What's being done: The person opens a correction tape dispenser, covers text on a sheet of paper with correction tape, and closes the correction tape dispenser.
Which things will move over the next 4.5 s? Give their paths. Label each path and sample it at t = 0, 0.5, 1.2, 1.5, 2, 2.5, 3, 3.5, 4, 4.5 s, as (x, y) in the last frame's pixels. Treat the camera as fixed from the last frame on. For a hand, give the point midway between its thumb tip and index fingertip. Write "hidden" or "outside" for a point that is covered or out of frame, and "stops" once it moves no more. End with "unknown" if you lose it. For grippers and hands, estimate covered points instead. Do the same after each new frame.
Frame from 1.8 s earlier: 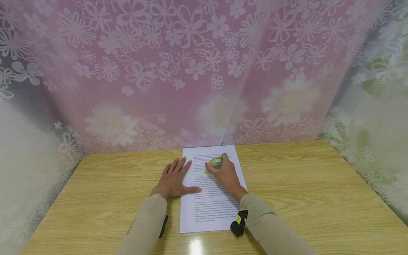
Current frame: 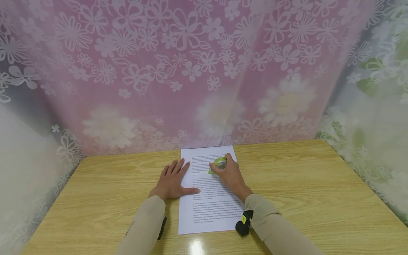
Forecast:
green correction tape dispenser: (219, 164) (221, 164) (223, 164) (224, 164) (228, 164) (231, 164) (233, 164) (236, 163) stops
right hand: (220, 163) (222, 163) (225, 163) (226, 163) (228, 163) (230, 162) (234, 162) (237, 162) stops

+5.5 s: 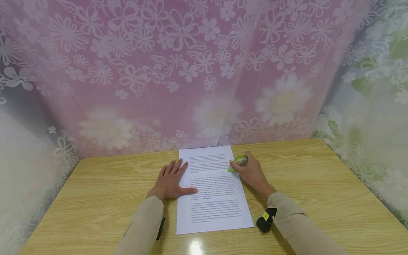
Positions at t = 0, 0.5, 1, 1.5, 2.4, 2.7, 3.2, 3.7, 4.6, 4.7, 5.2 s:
green correction tape dispenser: (240, 162) (240, 162) (242, 162) (242, 162) (233, 159) (210, 163) (201, 166) stops
right hand: (240, 162) (240, 161) (242, 161) (242, 161) (233, 154) (210, 158) (202, 162) stops

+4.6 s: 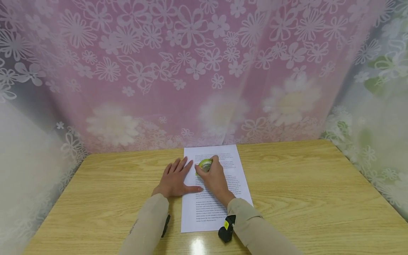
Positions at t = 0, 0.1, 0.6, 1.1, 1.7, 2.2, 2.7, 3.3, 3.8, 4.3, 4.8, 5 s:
green correction tape dispenser: (205, 166) (205, 166) (206, 165) (208, 166) (209, 165) (212, 164) (215, 162) (215, 160) (217, 159) stops
right hand: (206, 163) (206, 163) (208, 163) (209, 163) (210, 162) (212, 161) (216, 158) (222, 154) (224, 153) (231, 152) stops

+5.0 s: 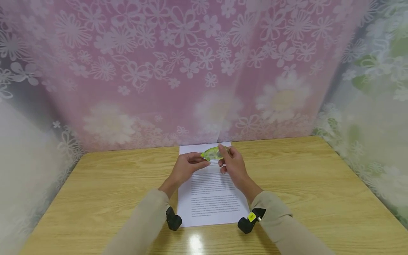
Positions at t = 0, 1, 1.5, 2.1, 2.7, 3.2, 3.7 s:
green correction tape dispenser: (212, 154) (213, 155) (214, 158) (215, 161) (215, 163) (217, 160) hidden
right hand: (224, 149) (225, 150) (226, 154) stops

